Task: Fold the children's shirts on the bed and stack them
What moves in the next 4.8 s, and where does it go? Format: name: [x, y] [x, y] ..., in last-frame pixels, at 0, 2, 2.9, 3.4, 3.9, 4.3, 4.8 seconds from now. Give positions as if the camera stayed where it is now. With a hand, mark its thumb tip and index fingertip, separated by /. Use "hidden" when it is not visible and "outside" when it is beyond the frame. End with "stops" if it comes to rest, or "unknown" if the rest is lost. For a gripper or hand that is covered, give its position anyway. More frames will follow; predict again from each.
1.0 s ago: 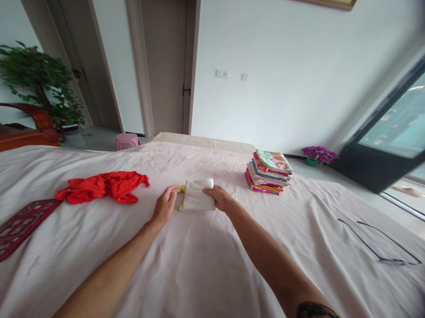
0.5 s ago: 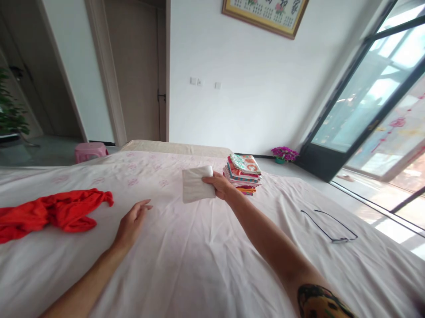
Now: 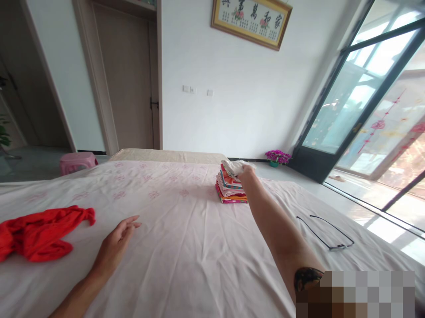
red children's shirt: [39, 232] [39, 232] [39, 232] [39, 232] [39, 232] [6, 238] [161, 233]
left hand: [134, 225]/[136, 218] [137, 228]/[140, 219] [140, 228]/[143, 223] [138, 228]/[142, 223] [99, 226]/[105, 213] [56, 236]/[47, 226] [151, 227]/[161, 221]
right hand: [242, 162]/[243, 158] [236, 178]/[236, 173] [225, 170]/[224, 167] [229, 158]/[224, 155] [189, 225]/[187, 215] stops

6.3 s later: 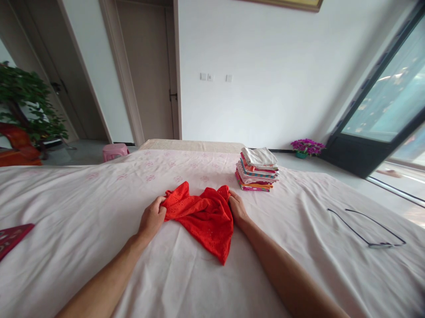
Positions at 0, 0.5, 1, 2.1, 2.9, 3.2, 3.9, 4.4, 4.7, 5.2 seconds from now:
red children's shirt: [205, 216] [203, 215] [203, 216] [204, 216] [203, 216] [203, 216] [203, 217] [202, 216] [203, 225] [206, 216]
left hand: [162, 207]/[168, 201] [172, 205]/[171, 197] [166, 206]/[170, 200] [164, 208]/[170, 205] [165, 209]/[171, 205] [168, 207]/[172, 204] [166, 200]/[169, 199] [173, 203]/[172, 201] [181, 207]/[180, 205] [172, 201]/[174, 200]
right hand: [226, 197]/[224, 198] [219, 200]/[219, 189] [221, 198]/[219, 195] [221, 196]/[220, 197] [220, 197]/[219, 196] [219, 198]/[219, 198] [219, 199]/[218, 201] [219, 203]/[214, 194] [200, 219]/[186, 206] [227, 193]/[222, 193]

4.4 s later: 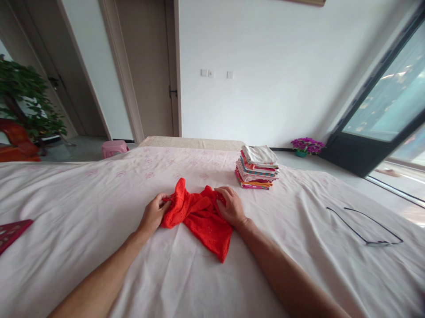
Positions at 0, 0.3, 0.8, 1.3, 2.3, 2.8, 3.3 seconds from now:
red children's shirt: [201, 214] [202, 222] [205, 213] [206, 215] [200, 206] [203, 213] [206, 227]
left hand: [172, 201]/[171, 198] [180, 204]/[179, 203] [171, 198]/[173, 197] [173, 199]/[172, 202] [153, 183]/[156, 184] [174, 200]/[172, 197] [197, 218]/[197, 216]
right hand: [218, 201]/[213, 192] [200, 216]/[185, 203] [226, 191]/[222, 190] [225, 191]/[222, 192] [247, 172]/[243, 176] [244, 175]/[243, 181] [206, 199]/[202, 194]

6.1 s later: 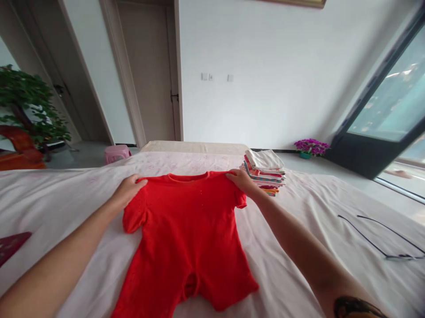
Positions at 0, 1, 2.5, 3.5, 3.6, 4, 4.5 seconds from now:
red children's shirt: [188, 234] [192, 227] [192, 222] [191, 218] [191, 219] [191, 225] [191, 229]
left hand: [151, 180]/[147, 180] [185, 196]/[183, 185] [179, 214]/[182, 209] [172, 261]/[171, 255] [169, 274]/[174, 266] [153, 293]/[164, 295] [180, 236]/[180, 224]
right hand: [226, 175]/[228, 180] [206, 186]/[206, 178] [230, 206]/[227, 203] [218, 250]/[217, 248] [218, 268]/[217, 266] [235, 280]/[227, 284] [201, 227]/[202, 218]

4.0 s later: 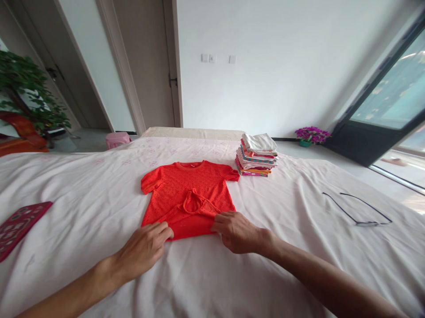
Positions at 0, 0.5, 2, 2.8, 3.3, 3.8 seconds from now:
left hand: [160, 242]/[169, 244] [181, 206]/[181, 197] [175, 222]/[175, 230] [168, 186]/[168, 187] [172, 174]/[172, 171] [179, 170]/[177, 163]
right hand: [226, 235]/[219, 238] [199, 199]/[200, 192] [197, 216]/[192, 217] [193, 211]/[186, 197] [184, 228]/[175, 209] [185, 228]/[176, 209]

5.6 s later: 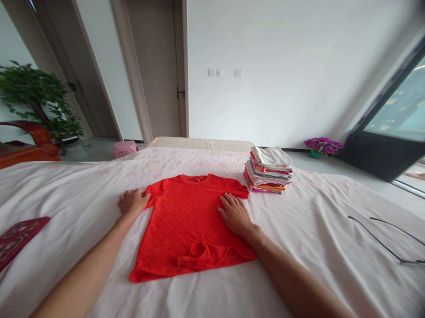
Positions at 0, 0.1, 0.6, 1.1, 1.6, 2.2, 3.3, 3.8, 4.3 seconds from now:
red children's shirt: [193, 223] [192, 222] [194, 224] [193, 224] [197, 223] [209, 220] [211, 224] stops
left hand: [149, 192]/[143, 193] [149, 190]/[144, 191] [177, 187]/[179, 182] [166, 216]/[160, 210] [155, 238]/[156, 241] [206, 240]/[208, 235] [198, 202]/[197, 191] [206, 199]/[203, 189] [209, 203]/[209, 193]
right hand: [220, 208]/[221, 197] [220, 209]/[221, 198] [195, 192]/[193, 186] [185, 189]/[184, 180] [198, 176]/[194, 179] unknown

